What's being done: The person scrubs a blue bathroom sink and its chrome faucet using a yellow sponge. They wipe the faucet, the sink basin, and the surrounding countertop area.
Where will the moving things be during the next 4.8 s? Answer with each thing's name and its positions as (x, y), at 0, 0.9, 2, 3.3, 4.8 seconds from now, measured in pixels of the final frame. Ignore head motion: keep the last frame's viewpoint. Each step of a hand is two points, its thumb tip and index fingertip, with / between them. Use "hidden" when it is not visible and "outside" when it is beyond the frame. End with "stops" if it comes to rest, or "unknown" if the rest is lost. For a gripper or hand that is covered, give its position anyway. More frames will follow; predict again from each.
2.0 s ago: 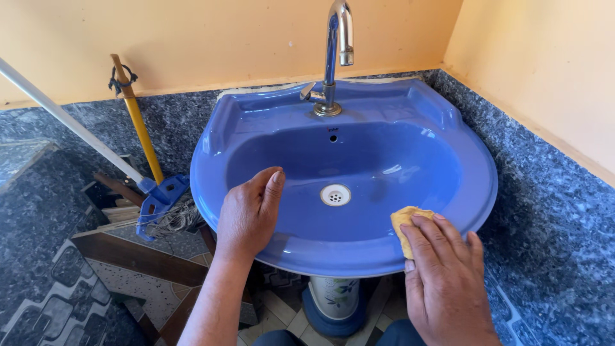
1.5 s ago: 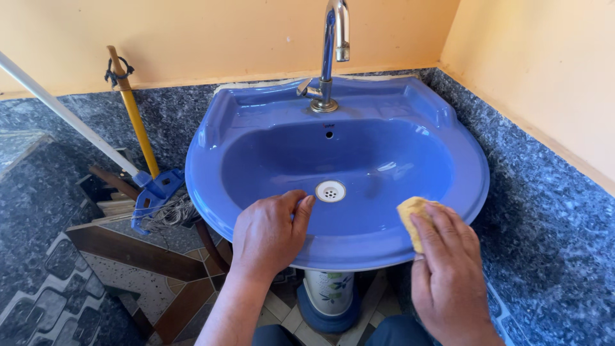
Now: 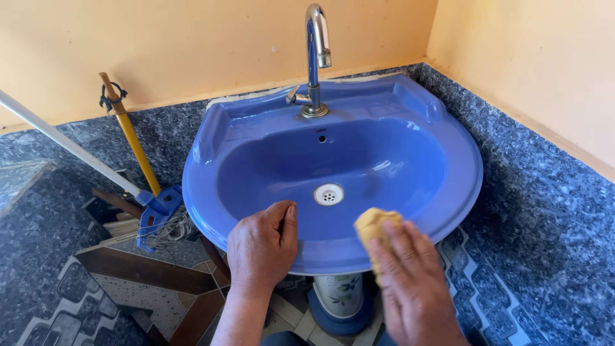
yellow sponge: (378, 236) (349, 247) (364, 232) (354, 237) (387, 218)
right hand: (384, 270)/(376, 237) (355, 292)/(347, 255) (372, 269)/(364, 233) (362, 285)/(352, 249) (398, 244)/(389, 216)

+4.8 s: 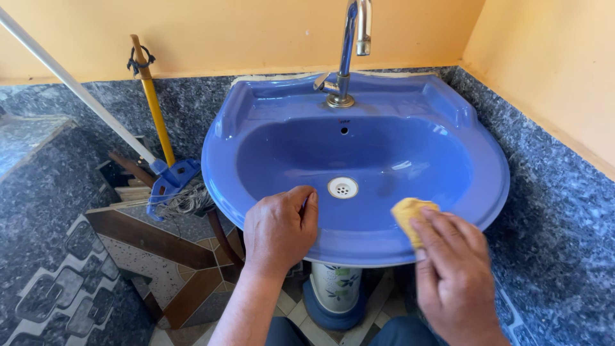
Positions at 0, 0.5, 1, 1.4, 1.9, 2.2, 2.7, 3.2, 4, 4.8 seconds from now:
yellow sponge: (414, 219) (443, 216) (435, 228) (419, 234) (433, 234) (396, 247) (438, 229) (441, 228) (385, 250) (387, 257)
right hand: (422, 247)/(417, 218) (449, 243)/(446, 217) (453, 257)/(441, 213) (443, 256)/(424, 225) (412, 241)/(428, 209) (385, 262)/(397, 223) (427, 237)/(440, 205) (430, 233)/(448, 202) (374, 271)/(381, 232) (378, 271)/(389, 233)

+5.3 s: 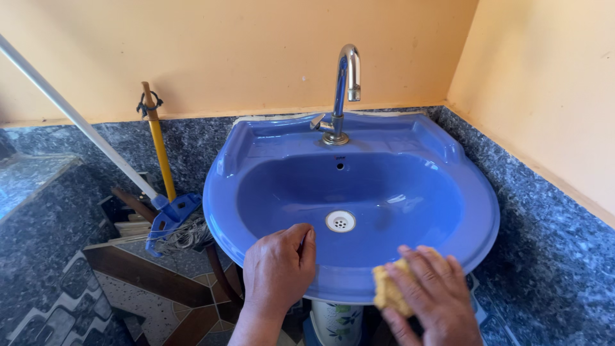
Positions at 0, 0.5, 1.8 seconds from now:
yellow sponge: (396, 285) (423, 264) (385, 280)
right hand: (390, 302)/(398, 263) (415, 278)/(425, 245) (379, 300)/(383, 262)

